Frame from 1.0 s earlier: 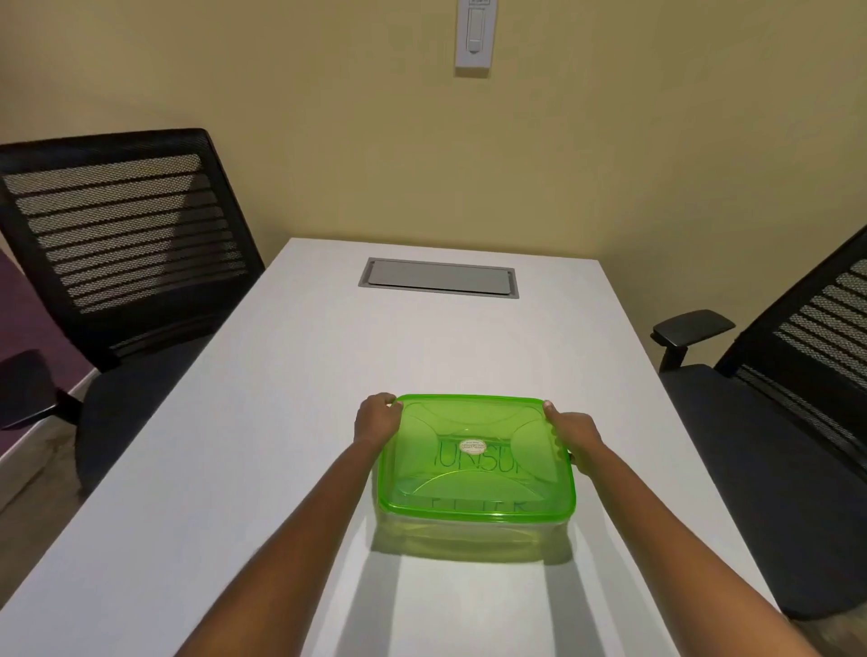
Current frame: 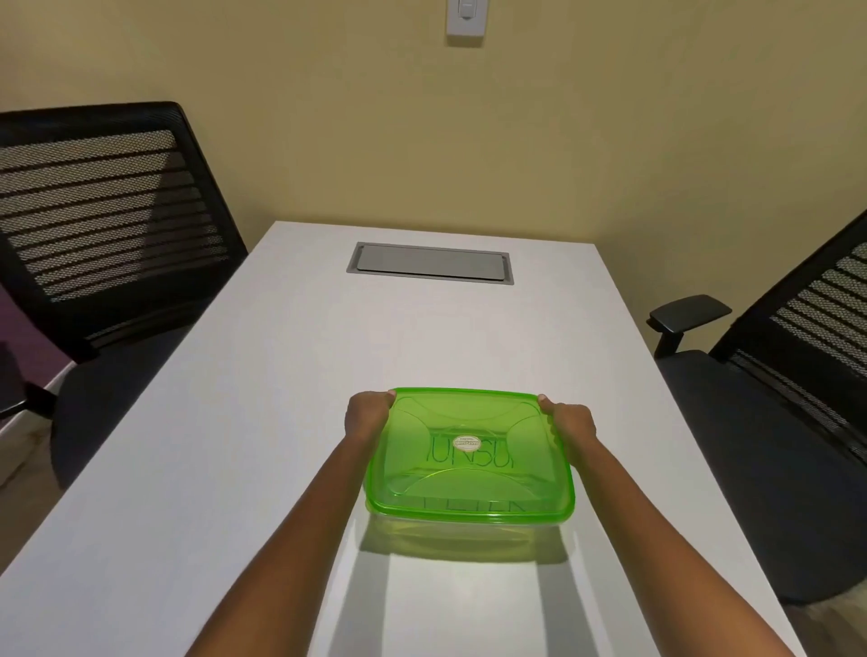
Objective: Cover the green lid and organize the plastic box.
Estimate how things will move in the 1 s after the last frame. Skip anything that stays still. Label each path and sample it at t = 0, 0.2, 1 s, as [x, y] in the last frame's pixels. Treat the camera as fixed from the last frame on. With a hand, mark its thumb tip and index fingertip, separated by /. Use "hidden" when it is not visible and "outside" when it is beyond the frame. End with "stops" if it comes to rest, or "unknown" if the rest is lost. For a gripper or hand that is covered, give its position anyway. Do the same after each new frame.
left hand: [391, 392]/[386, 403] [387, 396]/[378, 393] [466, 602]/[429, 541]
right hand: [539, 396]/[548, 420] [545, 403]/[548, 413] [476, 515]/[498, 466]

